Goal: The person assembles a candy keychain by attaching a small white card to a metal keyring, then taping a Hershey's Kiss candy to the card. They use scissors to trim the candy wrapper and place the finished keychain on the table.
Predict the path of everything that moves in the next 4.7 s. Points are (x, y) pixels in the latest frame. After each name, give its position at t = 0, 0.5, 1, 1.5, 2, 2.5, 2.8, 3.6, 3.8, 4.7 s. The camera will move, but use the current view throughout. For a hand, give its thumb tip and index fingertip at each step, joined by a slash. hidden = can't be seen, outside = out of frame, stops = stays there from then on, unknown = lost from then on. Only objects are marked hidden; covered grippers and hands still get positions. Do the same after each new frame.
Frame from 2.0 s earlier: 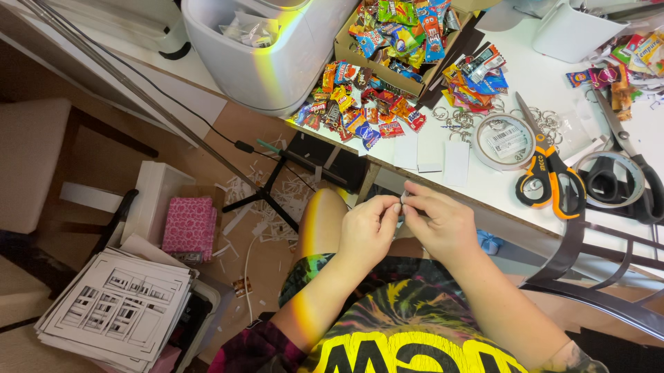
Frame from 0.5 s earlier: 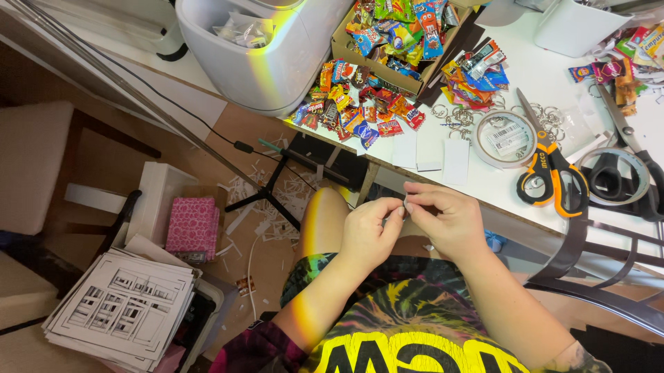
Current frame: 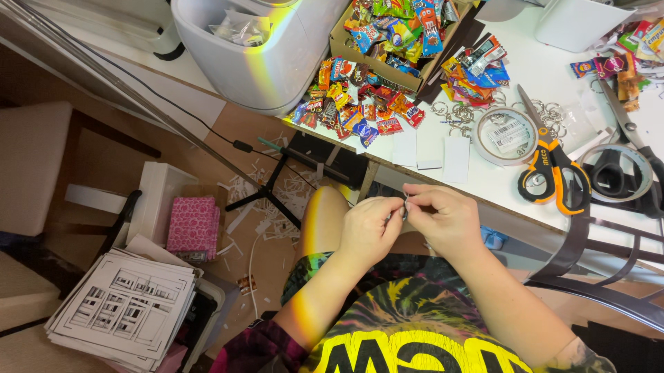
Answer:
small black magnet strip: (405, 206) (406, 203) (406, 208) (390, 189) (414, 206) (431, 200) (439, 197) (435, 193) (427, 197) (423, 197)
small white card: (404, 149) (404, 149) (404, 149) (404, 149) (404, 149) (404, 149) (406, 155) (415, 182) (420, 190) (418, 193)
white backing paper strip: hidden hidden (413, 201) (423, 192) hidden hidden hidden hidden hidden hidden
left hand: (399, 209)/(404, 207) (401, 204)/(404, 202) (400, 207)/(404, 205) (376, 193)/(381, 192) (395, 209)/(405, 203) (406, 188)/(407, 167) (400, 176)/(401, 162) (402, 195)/(399, 182) (407, 203)/(407, 187) (415, 206)/(413, 192)
right hand: (406, 206)/(408, 203) (410, 205)/(409, 198) (419, 205)/(419, 206) (436, 203)/(435, 205) (428, 197)/(423, 204) (443, 195)/(441, 194) (455, 191)/(454, 191) (452, 188)/(451, 189) (440, 191)/(441, 191) (434, 193)/(436, 192)

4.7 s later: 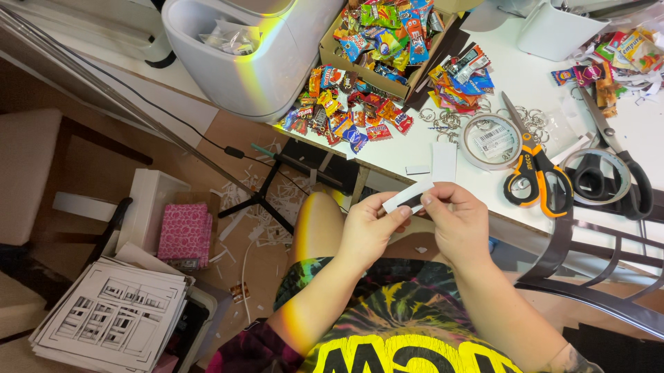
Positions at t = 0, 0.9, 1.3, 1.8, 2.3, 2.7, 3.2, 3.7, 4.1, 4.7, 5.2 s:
small black magnet strip: (414, 201) (409, 207) (384, 183) (397, 173) (402, 166) stops
small white card: (409, 197) (411, 202) (384, 183) (397, 173) (401, 166) stops
small black magnet strip: (417, 170) (417, 170) (425, 176) (436, 184) (429, 190) (413, 202) (403, 205) (400, 207) stops
left hand: (407, 210)/(404, 196) (402, 213)/(406, 205) (379, 200)/(379, 184) (392, 187)/(386, 176) (390, 199)/(389, 194) (404, 212)/(404, 206) (401, 209)/(401, 205) (397, 210)/(399, 210) (394, 208)/(397, 209) (388, 208)/(391, 201) (394, 211)/(397, 209)
right hand: (425, 197)/(427, 196) (419, 192)/(434, 182) (413, 184)/(417, 166) (442, 187)/(439, 180) (430, 197)/(441, 175) (414, 208)/(420, 190) (408, 210)/(408, 203) (406, 215)/(403, 211) (406, 215)/(403, 211) (404, 211)/(400, 207) (404, 210)/(401, 205)

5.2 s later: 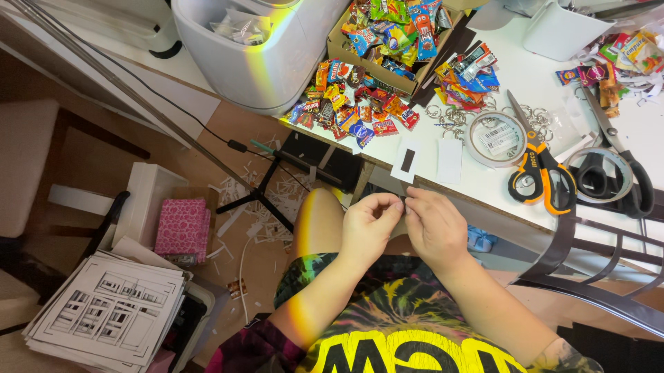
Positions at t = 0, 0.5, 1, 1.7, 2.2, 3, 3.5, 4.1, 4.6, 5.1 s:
right hand: (409, 203)/(406, 199) (405, 212)/(408, 203) (409, 211)/(410, 204) (419, 201)/(411, 212) (405, 207)/(405, 201) (405, 205)/(407, 203) (407, 203)/(409, 203) (408, 206)/(408, 205) stops

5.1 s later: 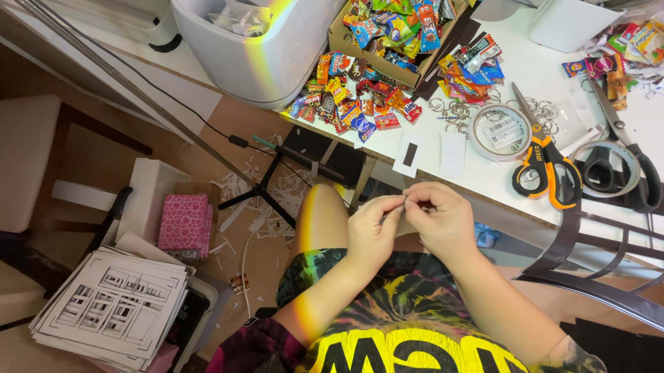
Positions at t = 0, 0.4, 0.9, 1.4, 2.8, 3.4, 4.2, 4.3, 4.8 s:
small black magnet strip: (405, 200) (406, 201) (408, 200) (410, 202) (406, 204) (449, 204) (448, 192) (443, 194) (433, 193)
small white card: (452, 154) (452, 154) (452, 154) (452, 154) (452, 154) (452, 154) (433, 187) (430, 188) (430, 193)
left hand: (400, 205)/(404, 199) (401, 205)/(405, 199) (403, 205)/(408, 198) (405, 205)/(406, 198) (398, 201)/(404, 199) (412, 204)/(414, 193) (422, 205)/(420, 192) (420, 206)/(418, 192) (422, 212)/(422, 197)
right hand: (406, 202)/(407, 204) (411, 204)/(413, 208) (409, 201)/(412, 203) (414, 205)/(416, 209) (428, 196)/(413, 203) (446, 195)/(445, 194) (454, 193)/(460, 190) (449, 195)/(454, 192) (437, 192)/(440, 190)

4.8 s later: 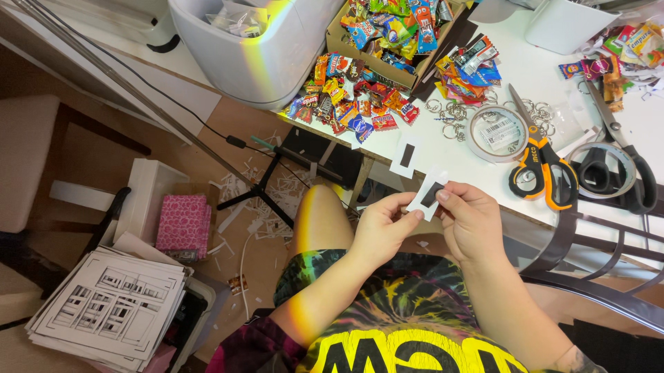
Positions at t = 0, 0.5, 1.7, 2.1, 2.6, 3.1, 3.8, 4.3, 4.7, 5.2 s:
small black magnet strip: (432, 194) (426, 197) (433, 203) (423, 190) (420, 187) (414, 194) (406, 203) hidden hidden hidden
small white card: (428, 194) (424, 197) (436, 200) (424, 190) (420, 187) (402, 192) (406, 203) (413, 198) (405, 209) (404, 217)
left hand: (421, 213)/(421, 198) (421, 208)/(422, 199) (422, 214)/(426, 218) (411, 208)/(413, 209) (406, 210)/(410, 211) (401, 207)/(407, 209) (389, 210)/(391, 217) (405, 213)/(400, 206) (404, 213)/(406, 203) (402, 217)/(409, 212)
right hand: (435, 193)/(438, 191) (433, 195)/(439, 194) (443, 184)/(437, 195) (420, 192)/(424, 205) (438, 187)/(433, 191) (412, 211)/(411, 207) (445, 204)/(445, 211) (408, 207)/(408, 202) (411, 206)/(410, 203) (413, 207)/(411, 209)

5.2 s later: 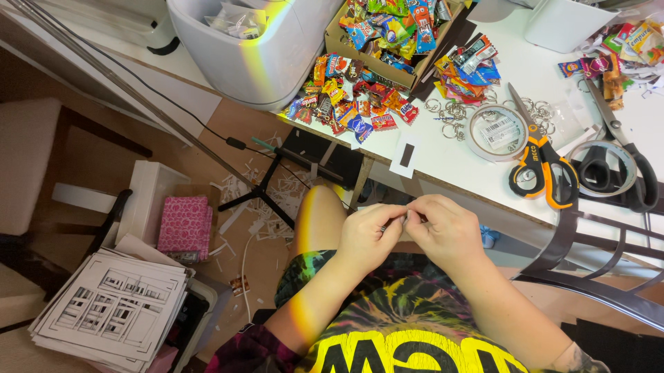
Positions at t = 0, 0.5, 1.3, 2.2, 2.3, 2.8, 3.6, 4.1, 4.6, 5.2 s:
small black magnet strip: hidden (382, 190) (418, 201) hidden hidden hidden (394, 216) hidden hidden hidden
small white card: (404, 217) (384, 190) (416, 201) (404, 208) (403, 207) (407, 208) (396, 208) (390, 205) (394, 209) hidden
thin peeled film strip: hidden (427, 190) hidden (428, 266) stops
left hand: (402, 216)/(408, 211) (362, 192)/(363, 187) (377, 207)/(390, 191) (396, 212)/(402, 206) (395, 210)/(401, 206) (394, 211)/(400, 206) (385, 208)/(399, 196) (392, 203)/(395, 196) (396, 208)/(399, 204) (394, 212)/(400, 213)
right hand: (413, 207)/(411, 208) (449, 196)/(446, 199) (427, 189)/(429, 179) (410, 205)/(408, 204) (408, 206)/(407, 205) (420, 204)/(416, 203) (408, 202)/(408, 202) (412, 203)/(408, 199) (407, 207)/(405, 205) (407, 211)/(402, 211)

